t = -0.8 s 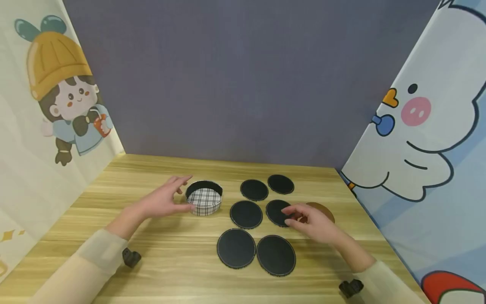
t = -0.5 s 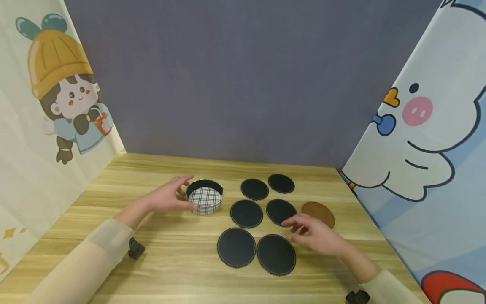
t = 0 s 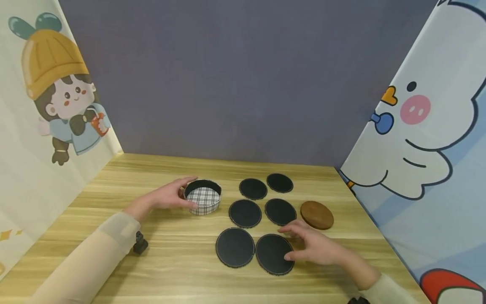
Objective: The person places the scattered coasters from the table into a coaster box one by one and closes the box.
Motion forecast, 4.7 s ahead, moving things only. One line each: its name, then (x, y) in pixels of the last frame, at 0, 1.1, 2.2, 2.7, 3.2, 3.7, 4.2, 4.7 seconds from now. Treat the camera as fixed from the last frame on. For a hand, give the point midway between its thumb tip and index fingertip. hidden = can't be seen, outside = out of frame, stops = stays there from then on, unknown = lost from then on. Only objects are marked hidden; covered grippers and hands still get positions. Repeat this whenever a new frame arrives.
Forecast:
round black coaster: (275, 254) (275, 254) (275, 254) (275, 238) (270, 222) (257, 211) (244, 200) (234, 193)
right hand: (284, 245) (276, 262) (277, 260) (275, 241) (271, 224) (258, 212) (244, 201) (234, 194)

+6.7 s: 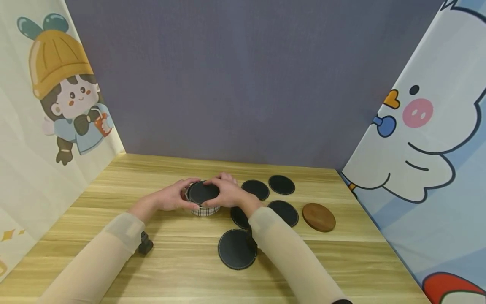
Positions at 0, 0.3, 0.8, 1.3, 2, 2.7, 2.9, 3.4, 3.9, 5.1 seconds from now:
round black coaster: (238, 249) (238, 249) (238, 249) (238, 249) (238, 249) (238, 249) (238, 249) (237, 249) (231, 254) (227, 257)
right hand: (203, 195) (202, 195) (204, 196) (211, 196) (231, 209) (251, 238) (254, 248) (253, 253) (245, 259) (224, 266)

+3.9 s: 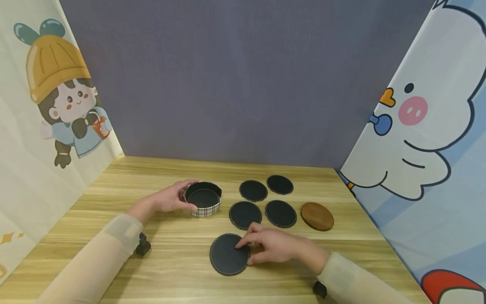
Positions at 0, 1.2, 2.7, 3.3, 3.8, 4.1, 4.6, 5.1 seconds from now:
round black coaster: (229, 254) (225, 257) (231, 243) (241, 224) (245, 216) (246, 213) (245, 207) (240, 202)
right hand: (243, 259) (222, 266) (230, 248) (238, 230) (244, 220) (244, 216) (243, 210) (238, 204)

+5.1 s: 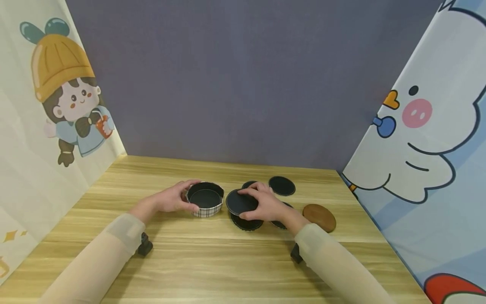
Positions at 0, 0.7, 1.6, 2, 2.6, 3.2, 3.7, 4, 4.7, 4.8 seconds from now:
round black coaster: (242, 203) (230, 196) (214, 193) (209, 194) (205, 195) stops
right hand: (241, 205) (229, 198) (212, 195) (207, 196) (203, 197) (204, 197) (206, 197) (217, 197) (254, 207) (259, 209)

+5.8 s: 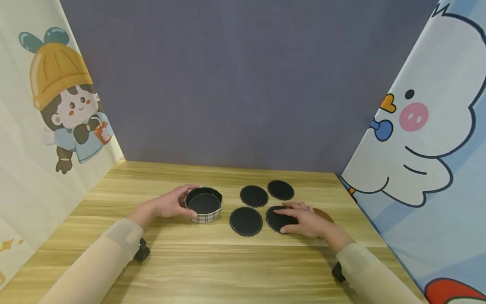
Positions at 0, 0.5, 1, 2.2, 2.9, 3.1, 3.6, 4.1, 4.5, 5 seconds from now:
round black coaster: (282, 220) (283, 221) (283, 229) (283, 241) (282, 241) (282, 241) (281, 240) (279, 239) (275, 229) (266, 220)
right hand: (281, 223) (280, 225) (281, 234) (282, 244) (281, 243) (281, 244) (281, 242) (278, 239) (275, 231) (266, 221)

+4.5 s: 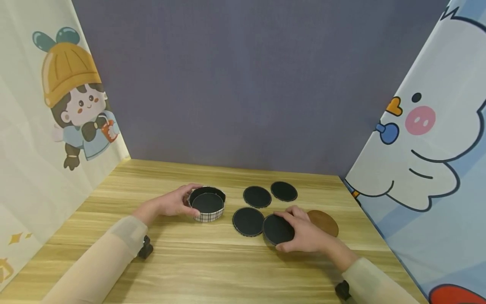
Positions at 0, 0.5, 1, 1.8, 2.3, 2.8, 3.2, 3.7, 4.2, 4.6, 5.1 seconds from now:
round black coaster: (279, 230) (270, 221) (258, 213) (235, 205) (226, 202) (219, 201) (212, 199) (206, 199) stops
right hand: (278, 232) (269, 221) (257, 214) (234, 206) (225, 203) (217, 202) (210, 202) (206, 203) (205, 203) (205, 202) (223, 203)

